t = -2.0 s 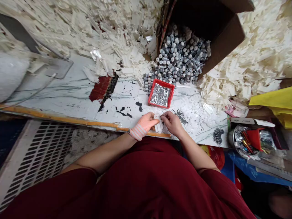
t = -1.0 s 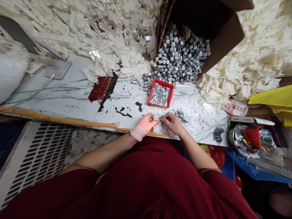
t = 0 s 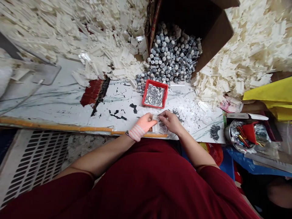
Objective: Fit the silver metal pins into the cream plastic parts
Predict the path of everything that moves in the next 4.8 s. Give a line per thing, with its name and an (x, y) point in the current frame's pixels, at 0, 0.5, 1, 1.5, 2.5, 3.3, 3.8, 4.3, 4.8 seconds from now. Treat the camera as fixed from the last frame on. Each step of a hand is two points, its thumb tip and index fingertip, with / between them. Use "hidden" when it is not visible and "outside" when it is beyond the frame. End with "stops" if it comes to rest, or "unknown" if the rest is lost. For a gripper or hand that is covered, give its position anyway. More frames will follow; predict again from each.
cream plastic housing: (155, 125) (156, 122) (155, 126) (155, 123) (155, 122) (154, 124) (154, 121) (153, 122) (155, 118)
grey cylindrical part: hidden hidden hidden hidden (166, 98) (159, 122) hidden hidden hidden
cream plastic cover: hidden hidden hidden hidden hidden (207, 107) (159, 119) (158, 120) (157, 117)
left hand: (158, 121)/(154, 121) (158, 123)/(154, 122) (158, 122)/(156, 120) (157, 122)/(159, 119) (157, 117)/(153, 114) (158, 119)/(154, 116) (157, 118)/(154, 115) (153, 119)/(154, 116) (158, 121)/(158, 113)
right hand: (160, 117)/(160, 118) (158, 117)/(159, 120) (180, 107)/(179, 107) (159, 118)/(159, 115) (167, 98)/(169, 98) (207, 108)/(208, 106) (161, 122)/(165, 123) (160, 123)/(164, 122) (160, 115)/(163, 120)

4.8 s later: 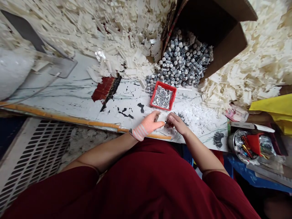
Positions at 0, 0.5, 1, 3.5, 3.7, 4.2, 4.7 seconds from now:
cream plastic housing: (161, 120) (159, 115) (157, 114) hidden hidden hidden hidden
cream plastic cover: (164, 119) (161, 114) (160, 116) hidden hidden hidden hidden
left hand: (164, 123)/(164, 115) (163, 117)/(161, 111) (159, 116)/(159, 111) (161, 120)/(161, 119) (161, 120)/(161, 120) (161, 119)/(158, 120) (162, 124)/(160, 123)
right hand: (167, 117)/(169, 123) (160, 121)/(166, 121) (155, 126)/(162, 116) (174, 110)/(173, 111) (167, 115)/(166, 116) (163, 116)/(163, 117) (167, 121)/(167, 121)

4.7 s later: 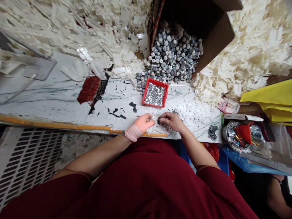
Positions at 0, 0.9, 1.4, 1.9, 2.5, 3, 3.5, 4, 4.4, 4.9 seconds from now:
left hand: (156, 122)/(154, 121) (154, 119)/(151, 118) (155, 121)/(150, 120) (151, 120)/(147, 118) (154, 122)/(151, 121) (155, 121)/(152, 119) (157, 120)/(153, 119) (157, 119)/(154, 118) (158, 117)/(157, 115) (157, 117)/(158, 117)
right hand: (162, 118)/(161, 118) (156, 116)/(157, 118) (156, 117)/(156, 119) (159, 117)/(159, 119) (157, 119)/(158, 121) (173, 106)/(173, 107) (158, 115)/(158, 116) (185, 99)/(185, 100) (159, 110)/(160, 112) (156, 114)/(156, 116)

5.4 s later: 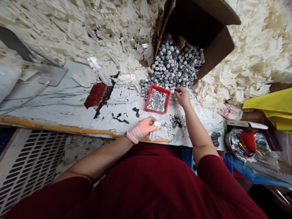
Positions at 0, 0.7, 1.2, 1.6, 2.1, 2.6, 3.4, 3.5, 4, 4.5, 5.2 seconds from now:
cream plastic housing: (155, 129) (154, 119) (156, 125) (155, 126) (156, 127) (156, 127) (155, 124) (156, 124) (154, 120) (153, 119) (146, 120)
grey cylindrical part: (174, 91) (168, 102) (162, 122) (159, 124) (160, 126) (161, 128) hidden hidden hidden hidden hidden
cream plastic cover: hidden hidden hidden hidden (211, 108) (169, 131) (157, 123) (158, 123) (156, 119) (156, 121) (149, 121)
left hand: (157, 129)/(156, 125) (156, 117)/(153, 113) (158, 121)/(156, 119) (159, 122)/(154, 120) (161, 123)/(156, 121) (159, 124)/(158, 122) (158, 129)/(157, 121) (158, 128)/(157, 121) (157, 123)/(154, 113) (155, 122)/(155, 114) (150, 126)/(147, 116)
right hand: (173, 94)/(171, 93) (167, 102)/(167, 100) (169, 120)/(167, 120) (210, 106)/(213, 106) (209, 105)/(212, 105) (173, 124)/(174, 121) (158, 121)/(163, 120) (159, 123)/(163, 124) (154, 129)/(161, 126) (154, 131)/(161, 120) (146, 132)/(154, 119)

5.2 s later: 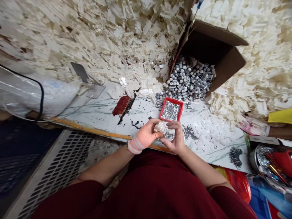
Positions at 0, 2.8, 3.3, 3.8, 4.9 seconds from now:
left hand: (163, 134)/(161, 124) (147, 135)/(148, 132) unknown
right hand: (160, 139)/(167, 127) (180, 126)/(175, 121) (223, 105)/(222, 101) (184, 128)/(180, 129) (240, 85)/(237, 86)

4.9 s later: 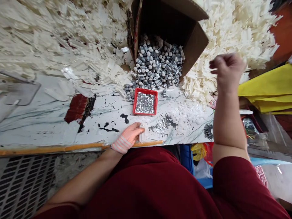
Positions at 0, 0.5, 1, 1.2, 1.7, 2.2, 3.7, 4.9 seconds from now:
right hand: (207, 66)/(204, 67) (147, 122)/(148, 124) (149, 123)/(150, 123) (165, 118)/(166, 117) (161, 121)/(159, 120) (148, 128)/(148, 129) (148, 128)/(148, 129) (151, 123)/(151, 124)

